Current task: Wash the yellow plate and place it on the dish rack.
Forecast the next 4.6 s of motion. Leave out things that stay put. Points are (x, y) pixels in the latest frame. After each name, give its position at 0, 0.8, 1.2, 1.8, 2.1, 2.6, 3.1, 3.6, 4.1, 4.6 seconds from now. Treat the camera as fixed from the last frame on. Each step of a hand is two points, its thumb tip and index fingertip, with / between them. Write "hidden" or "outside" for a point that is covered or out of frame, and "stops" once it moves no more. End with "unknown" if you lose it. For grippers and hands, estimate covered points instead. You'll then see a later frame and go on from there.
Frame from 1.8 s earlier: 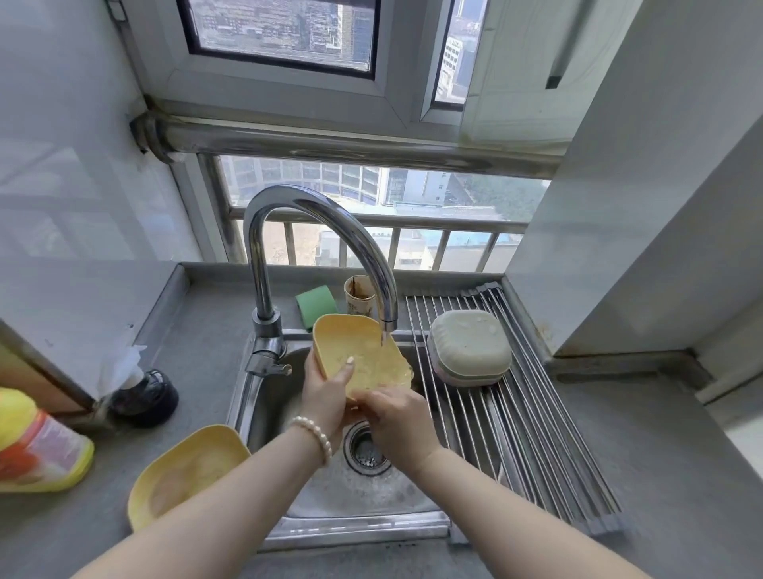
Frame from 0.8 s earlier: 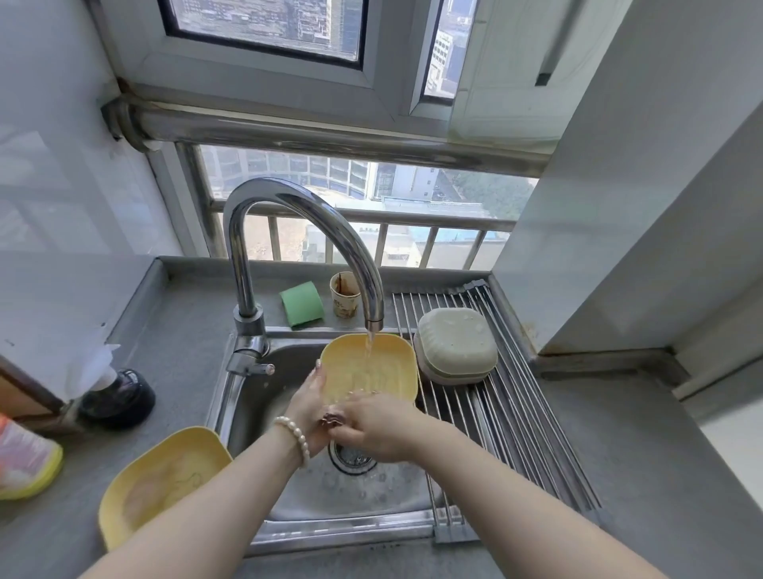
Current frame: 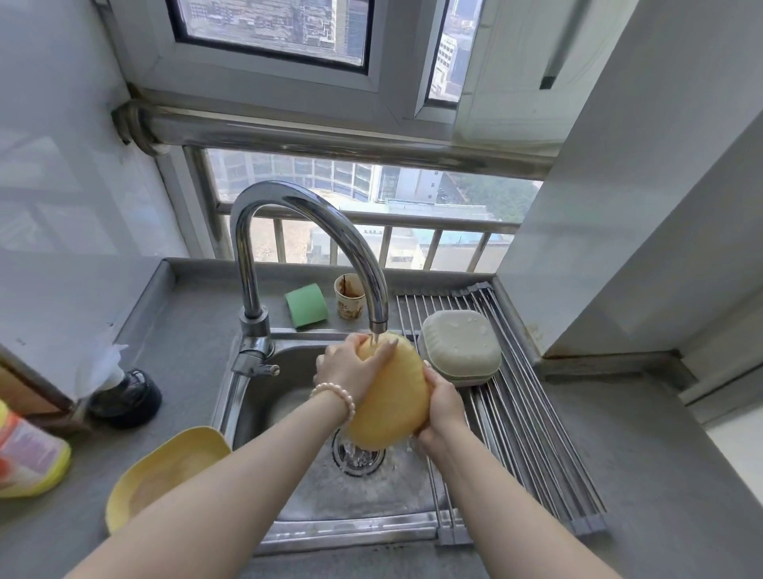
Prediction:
yellow square plate: (384, 390) (375, 398) (394, 387) (353, 372) (343, 391) (371, 381) (364, 405) (374, 372) (351, 394) (389, 383)
left hand: (391, 337)/(364, 336) (341, 353)/(342, 375) (385, 344)/(373, 341) (315, 327)/(320, 333) (314, 352)/(360, 388) (324, 340)/(340, 336) (331, 400)/(333, 415) (349, 335)/(354, 322) (302, 402)/(310, 416) (349, 382)/(342, 356)
right hand: (415, 365)/(400, 369) (373, 343)/(397, 337) (418, 351)/(421, 360) (384, 323)/(385, 328) (360, 349)/(370, 369) (401, 394)/(410, 362) (404, 373)/(399, 393) (394, 397)/(390, 384) (389, 355)/(378, 359) (418, 419)/(420, 359)

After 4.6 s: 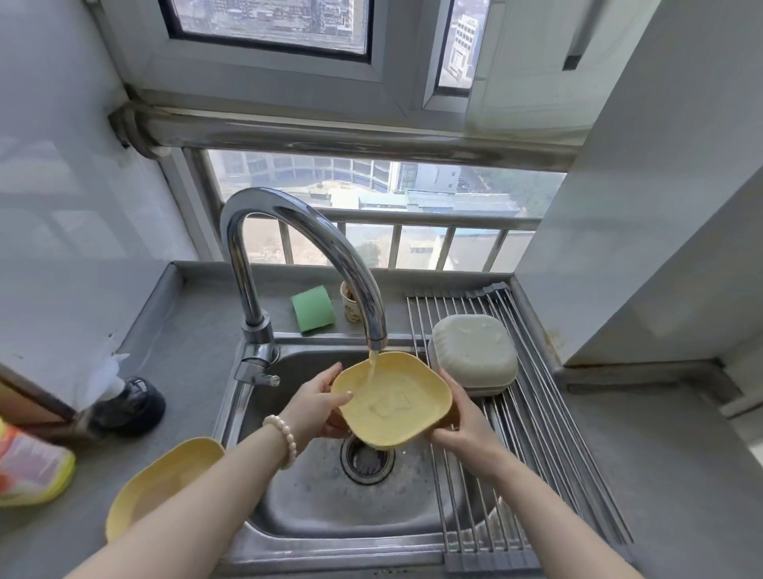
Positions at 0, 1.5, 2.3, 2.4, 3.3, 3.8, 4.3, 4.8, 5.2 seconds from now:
yellow square plate: (391, 399) (478, 346) (474, 351) stops
yellow square plate: (168, 497) (168, 497) (191, 509) (191, 507) (315, 455) (324, 450) (313, 451) (314, 435) (293, 441)
left hand: (351, 394)/(345, 365) (426, 415)/(425, 420) (179, 461)/(194, 453) (162, 459)/(173, 451) (254, 438)/(269, 447) (264, 425)/(279, 437) (251, 417)/(268, 432) (247, 409)/(262, 423) (232, 403)/(248, 421)
right hand: (422, 439)/(427, 371) (499, 337)/(509, 338) (240, 496)/(243, 501) (253, 496)/(241, 509) (243, 482)/(283, 426) (219, 539)/(253, 456) outside/(248, 481) (202, 552)/(226, 453) (309, 524)/(336, 473)

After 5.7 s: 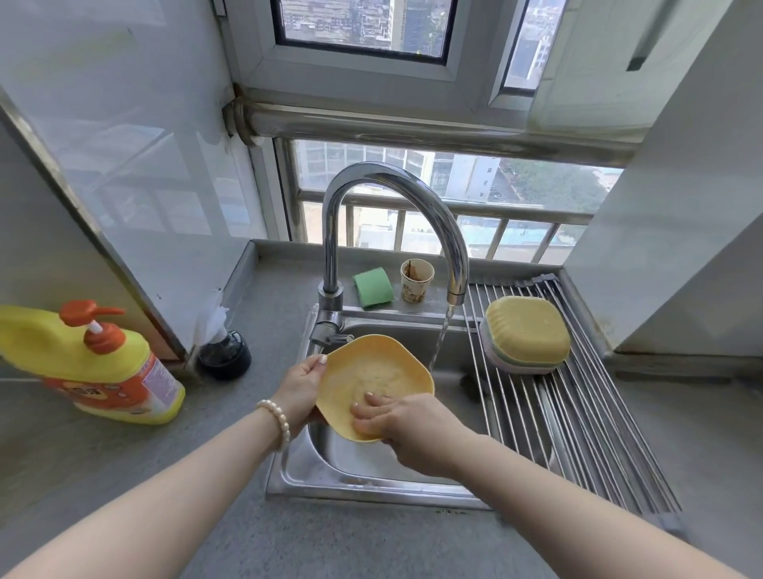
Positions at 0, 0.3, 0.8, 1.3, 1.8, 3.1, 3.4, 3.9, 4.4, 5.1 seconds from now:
yellow square plate: (373, 387) (371, 390) (366, 355) (346, 365) (365, 384) (430, 379) (434, 378) (427, 368) (419, 374) (425, 368)
left hand: (327, 357)/(341, 367) (343, 376)/(352, 359) (347, 331)/(357, 340) (300, 351)/(319, 362) (314, 360)/(332, 371) (470, 347)/(424, 318) (428, 320)/(423, 340) (429, 316)/(410, 338) (403, 309)/(403, 343) (456, 329)/(433, 316)
right hand: (384, 432)/(347, 424) (386, 421)/(405, 401) (376, 306)/(394, 290) (335, 368)/(355, 334) (330, 354)/(356, 314) (480, 344)/(458, 356) (476, 332)/(466, 359) (462, 322)/(451, 336) (427, 317)/(419, 339) (461, 317)/(447, 341)

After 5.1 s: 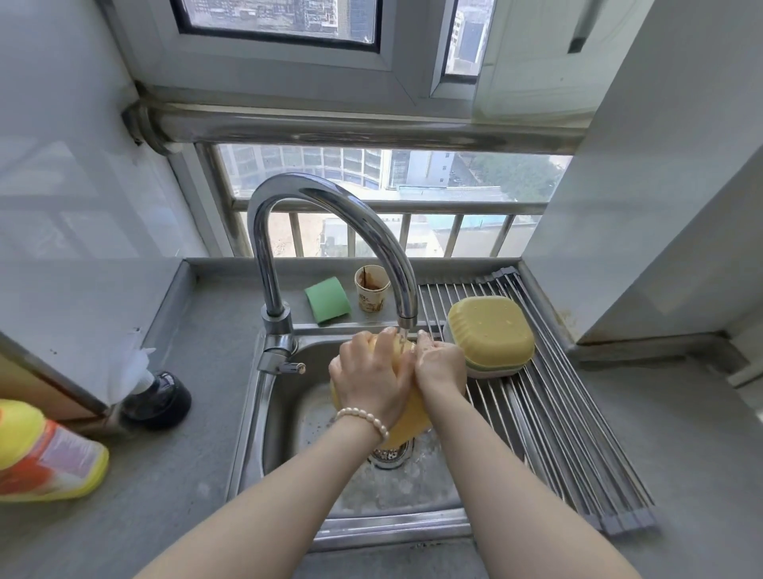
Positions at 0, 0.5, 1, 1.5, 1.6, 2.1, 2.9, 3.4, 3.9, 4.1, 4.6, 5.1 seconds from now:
yellow square plate: (386, 392) (393, 395) (394, 383) (382, 392) (381, 394) (392, 388) (384, 381) (379, 362) (395, 387) (391, 392) (403, 390) (389, 404)
left hand: (414, 350)/(391, 333) (398, 323)/(383, 356) (373, 325)/(360, 338) (371, 319)/(371, 359) (389, 318)/(378, 361) (384, 325)/(372, 356) (337, 331)/(357, 376) (324, 330)/(347, 350) (347, 332)/(354, 356) (374, 322)/(362, 348) (439, 380)/(438, 334) (399, 328)/(374, 341)
right hand: (421, 330)/(409, 357) (432, 335)/(425, 366) (448, 353)/(427, 373) (383, 328)/(396, 371) (403, 325)/(402, 367) (446, 352)/(427, 379) (426, 331)/(429, 335) (345, 394)/(338, 351) (386, 332)/(412, 336) (416, 338)/(415, 359) (446, 360)/(434, 370) (437, 363)/(425, 375)

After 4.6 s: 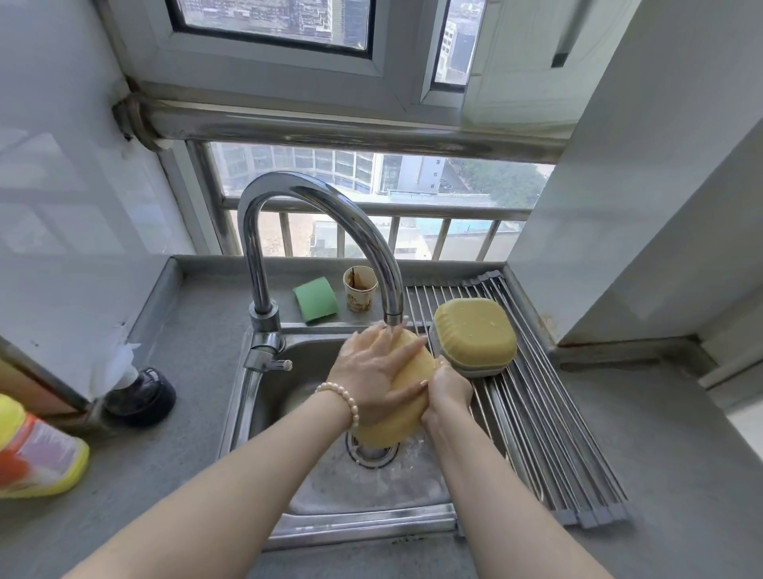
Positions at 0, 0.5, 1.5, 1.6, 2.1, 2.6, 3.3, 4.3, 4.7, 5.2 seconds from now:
yellow square plate: (389, 388) (375, 402) (381, 393) (386, 388) (374, 375) (371, 386) (364, 363) (338, 353) (342, 378) (339, 367)
left hand: (424, 378)/(423, 333) (386, 327)/(362, 341) (331, 345)/(339, 365) (332, 342)/(346, 363) (330, 348)/(374, 396) (325, 354)/(360, 376) (317, 321)/(331, 335) (346, 389)/(341, 368) (321, 385)/(329, 381) (336, 390)/(330, 369)
right hand: (431, 359)/(419, 370) (422, 362)/(410, 373) (417, 390)/(409, 385) (423, 387)/(415, 382) (418, 332)/(412, 379) (356, 436)/(372, 395) (303, 406)/(313, 364) (353, 429)/(344, 415) (361, 418)/(362, 390) (358, 432)/(347, 425)

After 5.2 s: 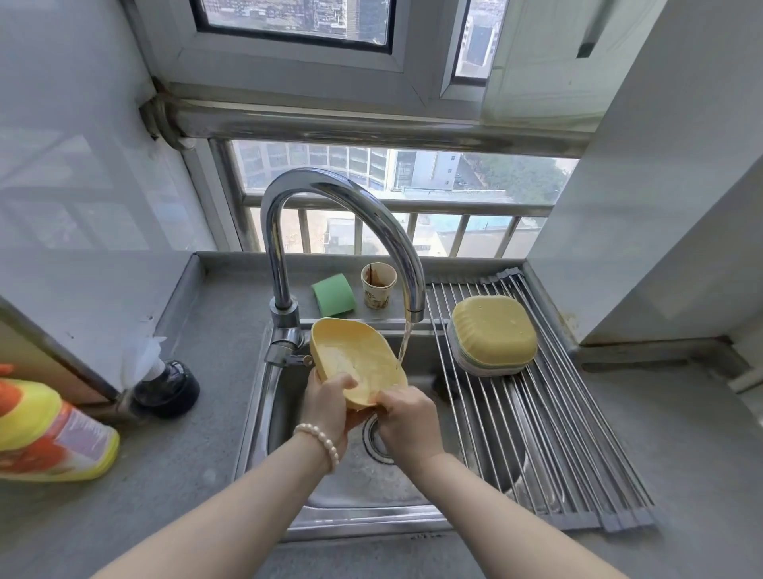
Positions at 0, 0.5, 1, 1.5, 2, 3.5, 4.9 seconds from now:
yellow square plate: (358, 363) (353, 367) (352, 351) (355, 362) (354, 361) (405, 375) (375, 408)
left hand: (355, 386)/(349, 364) (335, 393)/(341, 377) (358, 371)/(353, 358) (349, 379)/(352, 375) (324, 375)/(333, 363) (366, 369)/(376, 346) (340, 372)/(350, 375)
right hand: (376, 428)/(365, 421) (376, 407)/(374, 371) (358, 409)/(349, 404) (407, 421)/(387, 405) (373, 414)/(375, 395) (367, 378)/(399, 337) (387, 413)/(391, 397)

